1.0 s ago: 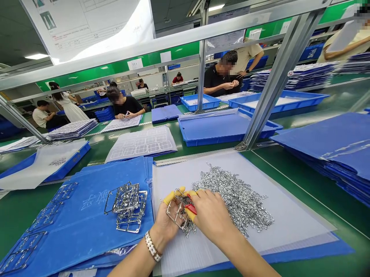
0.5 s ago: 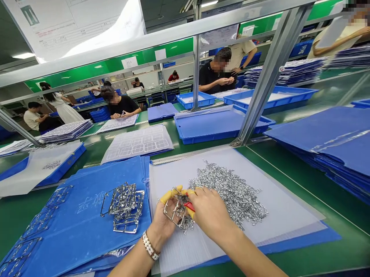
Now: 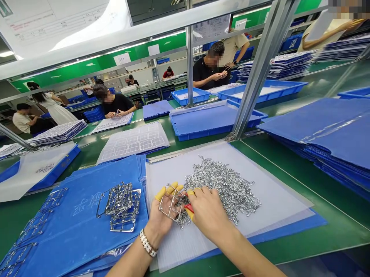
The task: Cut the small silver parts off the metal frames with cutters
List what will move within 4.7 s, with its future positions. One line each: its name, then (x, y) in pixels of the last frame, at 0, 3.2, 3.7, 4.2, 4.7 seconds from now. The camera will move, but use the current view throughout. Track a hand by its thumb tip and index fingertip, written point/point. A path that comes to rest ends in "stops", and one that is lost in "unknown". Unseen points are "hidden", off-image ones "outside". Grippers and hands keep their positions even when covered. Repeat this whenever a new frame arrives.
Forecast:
red-handled cutters: (187, 205) (196, 207) (182, 205) (179, 206) (177, 207)
silver metal frame: (55, 198) (153, 195) (172, 203) stops
left hand: (167, 186)/(177, 183) (138, 182)/(149, 169) (161, 185)/(175, 181) (165, 190)/(172, 181) (160, 190)/(170, 182)
right hand: (189, 205)/(190, 198) (192, 210)/(188, 192) (183, 207)/(178, 194) (178, 208)/(177, 196) (177, 206)/(176, 198)

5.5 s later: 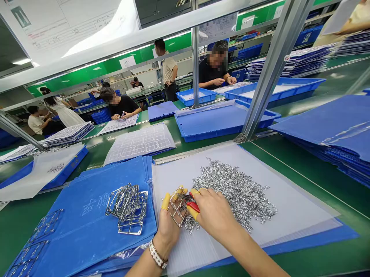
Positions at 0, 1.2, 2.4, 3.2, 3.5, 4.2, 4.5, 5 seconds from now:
red-handled cutters: (192, 204) (193, 210) (188, 219) (203, 200) (200, 212) (188, 215) (186, 211) (186, 212)
silver metal frame: (178, 207) (177, 205) (175, 204) (192, 217) (177, 198) (177, 207) stops
left hand: (170, 192)/(181, 188) (166, 192)/(178, 187) (164, 192)/(175, 186) (203, 229)/(193, 196) (171, 197)/(166, 182) (164, 189)/(176, 183) (166, 191)/(177, 183) (168, 191)/(178, 184)
right hand: (193, 202)/(193, 196) (196, 208)/(196, 201) (190, 218)/(189, 209) (191, 196)/(194, 194) (196, 206)/(191, 199) (187, 216)/(185, 202) (184, 213)/(186, 204) (187, 213)/(186, 203)

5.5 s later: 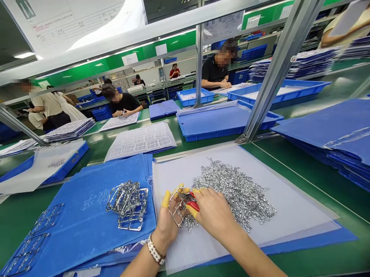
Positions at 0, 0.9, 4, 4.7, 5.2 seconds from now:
red-handled cutters: (191, 202) (196, 209) (208, 218) (204, 221) (189, 212)
silver metal frame: (48, 219) (48, 219) hidden (183, 208) (179, 209)
right hand: (191, 201)/(194, 196) (196, 208)/(199, 204) (204, 218)/(198, 198) (204, 220)/(198, 204) (190, 213)/(189, 204)

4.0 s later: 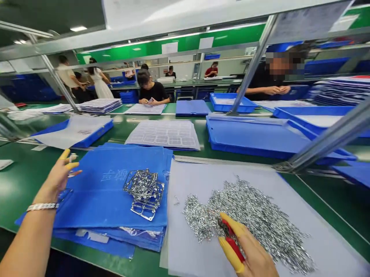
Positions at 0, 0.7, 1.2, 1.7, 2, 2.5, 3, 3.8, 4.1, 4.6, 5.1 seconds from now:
red-handled cutters: (230, 239) (224, 241) (205, 223) (209, 226) (207, 225) (208, 227) (213, 219) (213, 220) (215, 226) (209, 223) (202, 229)
silver metal frame: hidden (206, 219) (200, 218) (203, 219) (203, 218) (203, 219) (204, 220) (204, 220) (200, 215) (200, 214) (198, 211)
right hand: (224, 238)/(221, 214) (223, 239)/(220, 220) (207, 224)/(206, 215) (208, 226)/(207, 215) (209, 225)/(207, 216) (213, 226)/(211, 217) (215, 218)/(215, 211) (218, 221)/(217, 213) (218, 227)/(218, 219) (213, 225)/(215, 221) (206, 230)/(205, 222)

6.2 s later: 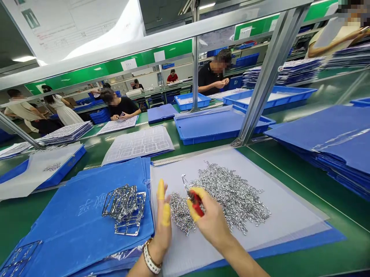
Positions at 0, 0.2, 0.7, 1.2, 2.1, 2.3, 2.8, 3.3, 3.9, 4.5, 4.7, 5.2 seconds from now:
red-handled cutters: (195, 202) (173, 235) (185, 211) (184, 212) (186, 212) (192, 208) (190, 207) (195, 209) (197, 211) stops
silver metal frame: (185, 185) (176, 204) (174, 211) (175, 212) (176, 212) (176, 213) (178, 213) (180, 215) (173, 209) stops
left hand: (168, 198)/(162, 182) (159, 188)/(173, 181) (165, 191)/(177, 186) (166, 192)/(179, 186) (166, 192)/(179, 188) (164, 192)/(180, 188) (167, 194)/(180, 190) (169, 195)/(174, 185) (182, 203)/(183, 202) stops
right hand: (190, 201)/(187, 193) (182, 229)/(170, 226) (184, 212)/(184, 205) (182, 215)/(183, 207) (188, 213)/(188, 208) (191, 209)/(193, 205) (190, 207)/(192, 205) (195, 208)/(195, 201) (199, 210)/(196, 198) (202, 210)/(196, 200) (204, 212)/(197, 200) (201, 209)/(196, 199)

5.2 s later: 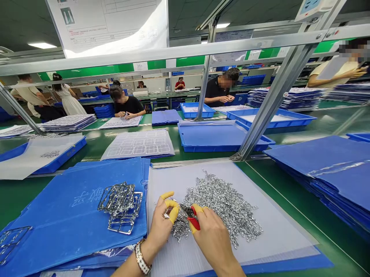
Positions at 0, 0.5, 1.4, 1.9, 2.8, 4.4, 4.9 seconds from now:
red-handled cutters: (193, 218) (198, 206) (188, 220) (183, 223) (179, 228) hidden hidden
silver metal frame: (170, 212) (171, 214) (165, 214) (163, 213) (160, 211) (129, 198) (124, 199)
left hand: (178, 207)/(180, 209) (179, 214)/(184, 212) (155, 191)/(164, 183) (152, 191)/(168, 187) (152, 194)/(166, 186) (133, 200)/(130, 179) (42, 220)/(25, 215)
right hand: (196, 216)/(192, 206) (188, 203)/(187, 198) (186, 220)/(185, 211) (183, 223)/(184, 218) (180, 228)/(181, 221) unknown

